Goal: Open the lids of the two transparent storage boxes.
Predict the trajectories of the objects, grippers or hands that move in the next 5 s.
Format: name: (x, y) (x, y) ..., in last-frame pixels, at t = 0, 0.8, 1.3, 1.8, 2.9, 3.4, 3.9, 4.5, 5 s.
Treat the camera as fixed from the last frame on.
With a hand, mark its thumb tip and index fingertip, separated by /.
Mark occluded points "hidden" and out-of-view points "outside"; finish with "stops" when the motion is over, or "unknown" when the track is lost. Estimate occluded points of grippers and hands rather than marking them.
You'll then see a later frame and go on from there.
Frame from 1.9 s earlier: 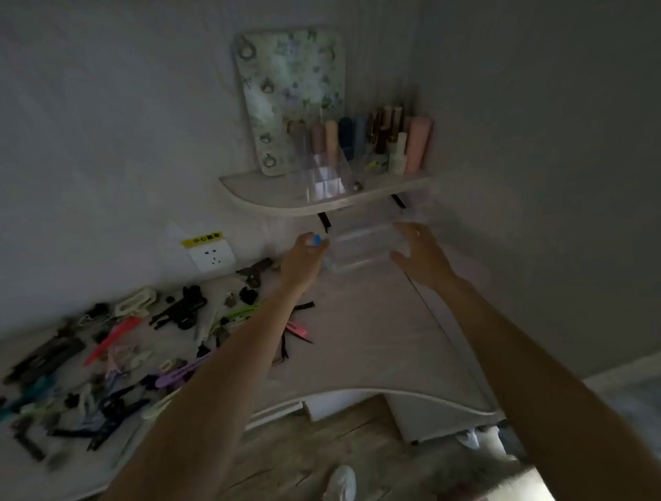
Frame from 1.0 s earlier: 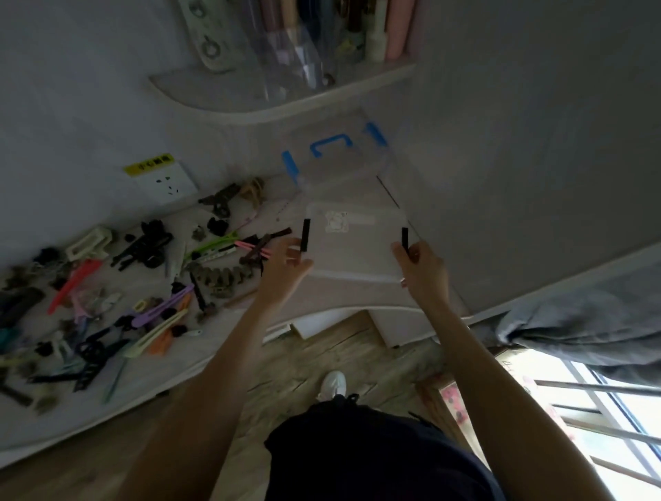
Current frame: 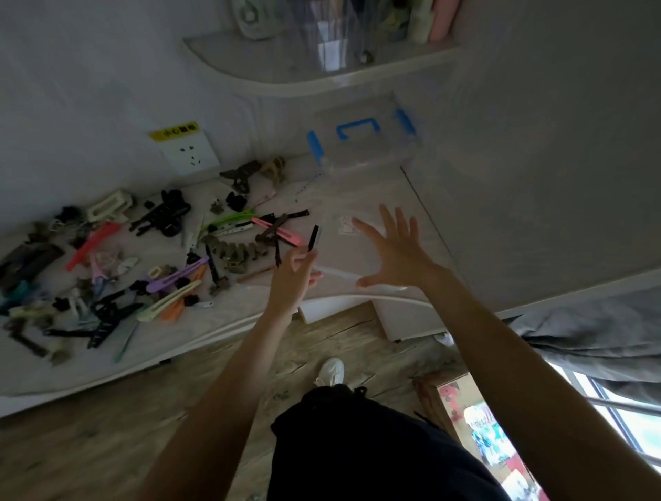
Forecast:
clear box with black latches: (356, 258) (415, 247) stops
clear lid with white label: (362, 240) (442, 226) hidden hidden hidden hidden hidden hidden (445, 241)
clear box with blue latches: (364, 148) (364, 148) (364, 148) (335, 184) (340, 183) (340, 176) (356, 170) (357, 171) (360, 177)
clear lid with blue handle: (359, 128) (359, 128) (359, 128) (334, 168) (347, 153) (411, 130) (418, 136) stops
left hand: (316, 250)/(311, 249) (391, 236)/(369, 202) (331, 161)/(315, 163) (296, 186)/(289, 196) (290, 187)/(295, 181) (283, 184)/(290, 177) (311, 180)/(318, 182) (326, 187)/(303, 176) (218, 275)/(215, 261)
right hand: (355, 285)/(357, 218) (479, 232)/(466, 204) (377, 191)/(377, 155) (386, 163)/(395, 154) (354, 187)/(349, 175) (419, 165)/(426, 154) (429, 185)/(437, 154) (427, 185)/(430, 164) (308, 268)/(295, 258)

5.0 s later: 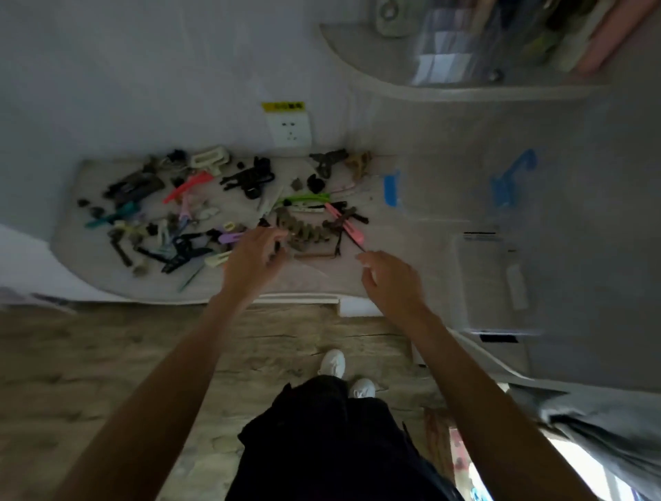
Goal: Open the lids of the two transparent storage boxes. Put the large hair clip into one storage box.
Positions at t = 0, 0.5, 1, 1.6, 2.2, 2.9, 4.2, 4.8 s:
large black claw clip: (250, 178) (250, 178) (250, 178) (245, 160) (431, 186) (410, 190) stops
olive wavy claw clip: (303, 229) (303, 229) (294, 218) (311, 195) (466, 179) (429, 200) (418, 191) (418, 191)
dark olive claw clip: (328, 161) (328, 161) (328, 161) (328, 161) (328, 161) (328, 161) (282, 173) (258, 153)
tan claw clip: (358, 163) (358, 163) (358, 163) (358, 163) (358, 163) (358, 163) (350, 158) (323, 178)
left hand: (284, 246)/(286, 233) (243, 239)/(240, 222) (200, 195)/(194, 177) (250, 168)/(241, 144) (442, 168)/(431, 165) (411, 170)/(406, 177) (277, 176)/(281, 141) (256, 158)/(249, 148)
right hand: (367, 266)/(357, 253) (299, 250)/(296, 222) (284, 227)/(290, 202) (296, 197)/(316, 168) (460, 174)/(470, 164) (432, 187)/(434, 182) (353, 165)/(361, 142) (318, 182)/(329, 172)

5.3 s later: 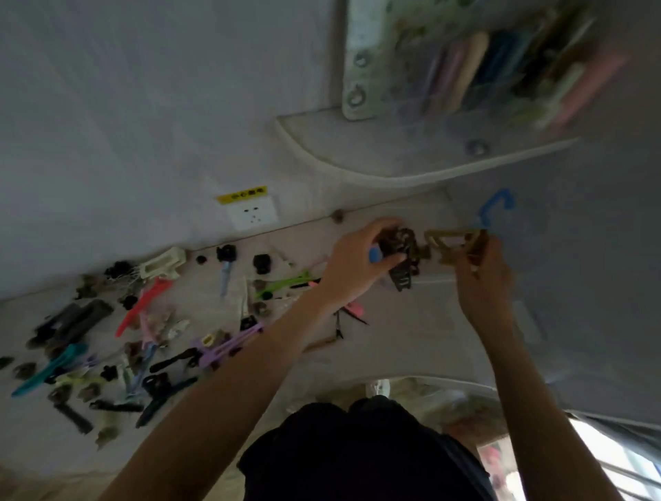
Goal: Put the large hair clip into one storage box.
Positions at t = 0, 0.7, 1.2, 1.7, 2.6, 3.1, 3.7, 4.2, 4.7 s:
dark olive claw clip: (400, 253) (432, 249) (414, 258) (414, 258) hidden hidden hidden hidden hidden
tan claw clip: (454, 246) (458, 220) (448, 239) (438, 259) (438, 259) (438, 259) (438, 259) hidden hidden
black looped claw clip: (160, 395) (160, 395) (160, 395) (152, 390) (138, 383) (166, 326) (419, 237) (411, 253) (411, 253)
cream rectangular claw clip: (162, 263) (162, 263) (162, 263) (162, 263) (162, 263) (258, 285) (461, 240) (436, 235) (429, 243)
left hand: (404, 255)/(398, 225) (443, 247)/(440, 233) (409, 236)/(402, 236) (187, 376)/(179, 359) (149, 394)/(122, 382) (191, 332)/(172, 318) (423, 247)/(409, 219) (383, 259)/(383, 239) (368, 263)/(368, 243)
right hand: (459, 246)/(463, 246) (459, 231)/(473, 225) (441, 234)/(436, 238) (257, 368)/(234, 340) (179, 280)/(160, 271) (252, 282)/(253, 269) (461, 235)/(467, 215) (439, 237)/(443, 216) (442, 245)/(441, 251)

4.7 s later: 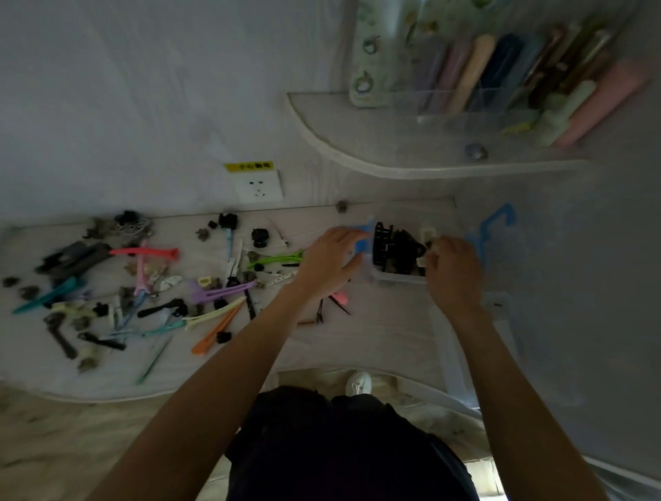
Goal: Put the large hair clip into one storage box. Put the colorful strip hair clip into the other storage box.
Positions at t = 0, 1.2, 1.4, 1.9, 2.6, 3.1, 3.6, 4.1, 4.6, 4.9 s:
cream rectangular claw clip: (427, 246) hidden hidden hidden hidden (439, 256) hidden hidden hidden hidden
gray rectangular claw clip: (81, 261) (103, 253) (105, 259) (101, 255) (410, 226) (419, 246) (412, 246) (401, 234) stops
silver butterfly claw clip: (132, 229) (124, 228) (139, 224) (196, 228) (456, 265) (468, 250) (436, 262) stops
pale yellow strip hair clip: (214, 313) (214, 313) (214, 313) (214, 313) (214, 313) (214, 313) (214, 313) (214, 313) (214, 313) (221, 301)
orange strip hair clip: (216, 330) (216, 330) (216, 330) (216, 330) (216, 330) (216, 330) (216, 330) (216, 330) (216, 330) (209, 312)
bright pink strip hair clip: (335, 291) (335, 291) (335, 291) (335, 291) (335, 291) (335, 291) (335, 291) (323, 281) (311, 272) (252, 272)
heap of assorted small hair clips: (160, 284) (160, 284) (160, 284) (160, 284) (160, 284) (160, 284) (160, 284) (160, 284) (160, 284) (183, 280)
left hand: (360, 252)/(365, 233) (102, 264)/(93, 243) (102, 266)/(92, 248) (106, 263)/(83, 243) (414, 244)/(401, 215) (423, 250)/(423, 222) (405, 233)/(423, 223) (386, 255)/(392, 242) (249, 370)/(206, 318) (224, 322)/(199, 291)
right hand: (437, 249)/(436, 255) (131, 249)/(114, 229) (135, 249)/(132, 226) (175, 228)/(185, 217) (448, 247)/(460, 242) (462, 246)/(477, 231) (451, 268)/(434, 255) (425, 258)/(415, 255) (290, 346)/(314, 270) (228, 321)/(242, 267)

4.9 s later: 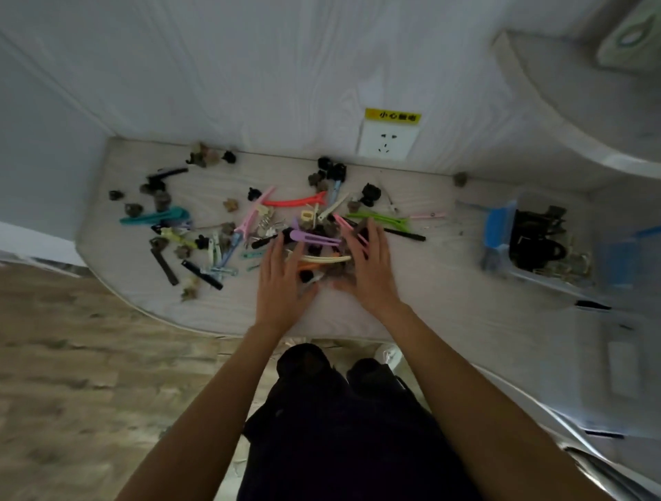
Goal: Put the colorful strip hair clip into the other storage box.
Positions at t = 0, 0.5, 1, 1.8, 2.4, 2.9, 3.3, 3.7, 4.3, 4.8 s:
teal strip hair clip: (157, 217) (157, 217) (157, 217) (157, 217) (157, 217) (183, 195) (238, 204) (234, 210) (233, 199) (233, 248)
purple strip hair clip: (315, 239) (321, 233) (322, 231) (313, 230) (317, 228) (321, 227) stops
pale yellow strip hair clip: (322, 259) hidden hidden (296, 245) (286, 244) (278, 243) (278, 243) (278, 243) (282, 236) (267, 252)
orange strip hair clip: (309, 268) hidden hidden (295, 255) (278, 262) (286, 259) (286, 259) (286, 259) (282, 257) (285, 270)
red strip hair clip: (295, 201) (295, 201) (295, 201) (295, 201) (282, 195) (293, 192) (302, 189) (311, 186) stops
green strip hair clip: (380, 218) (380, 218) (350, 220) stops
bright pink strip hair clip: (351, 233) (345, 227) (345, 227) (338, 230) (336, 236) hidden hidden hidden (348, 230) (348, 230)
heap of assorted small hair clips: (279, 227) (273, 223) (273, 224) (261, 224) (278, 221) (276, 225) (289, 225) (288, 208) stops
left hand: (321, 281)/(300, 243) (340, 273)/(318, 230) (337, 266)/(314, 223) (272, 250)/(256, 225) (256, 221)/(244, 202) (157, 195)/(130, 181) (230, 199)/(221, 178) (226, 216)/(218, 201) (226, 211)/(225, 185) (221, 250)/(229, 239)
right hand: (325, 280)/(347, 227) (429, 213)/(450, 195) (362, 207)/(365, 184) (333, 206)/(347, 180) (267, 225)/(273, 197) (179, 177)/(160, 158) (243, 189)/(235, 173) (296, 256)/(294, 240) (305, 244)/(303, 232) (284, 251)/(287, 246)

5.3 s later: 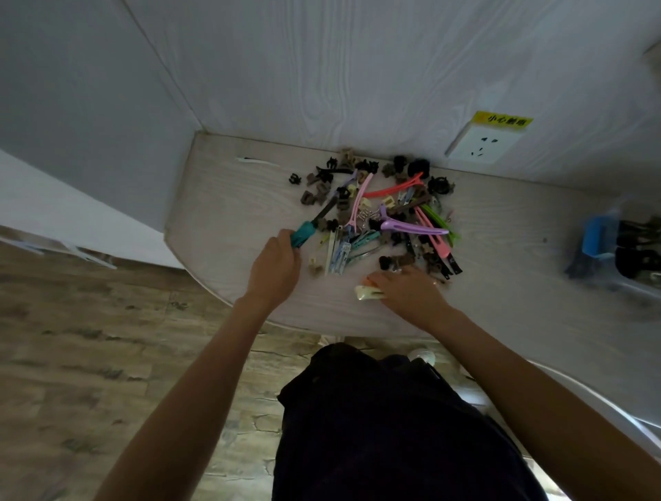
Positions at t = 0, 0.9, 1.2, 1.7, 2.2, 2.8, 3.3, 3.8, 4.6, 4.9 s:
clear box with black latches: hidden hidden hidden hidden outside outside outside (595, 329) (594, 315) (594, 315)
teal strip hair clip: (303, 234) (336, 237) (336, 230) (363, 201) (597, 326) outside (552, 310) stops
purple strip hair clip: (411, 226) (390, 220) (391, 204) (486, 245) hidden hidden (546, 318) stops
pale yellow strip hair clip: (369, 293) (395, 234) (401, 220) (495, 228) (654, 337) (576, 325) (527, 317) stops
orange strip hair clip: (370, 282) (400, 216) (407, 206) (544, 272) outside outside (562, 291) stops
left hand: (294, 246)/(291, 237) (337, 250)/(320, 242) (331, 234)/(318, 219) (381, 213)/(386, 223) (655, 365)/(631, 371) outside outside (600, 379)/(602, 369) (351, 284)/(360, 276) (367, 248)/(365, 250)
right hand: (388, 300)/(378, 286) (404, 235)/(412, 210) (404, 223)/(414, 205) (499, 226)/(489, 238) outside outside outside (637, 358)/(650, 350) (442, 286)/(444, 275) (433, 293)/(436, 286)

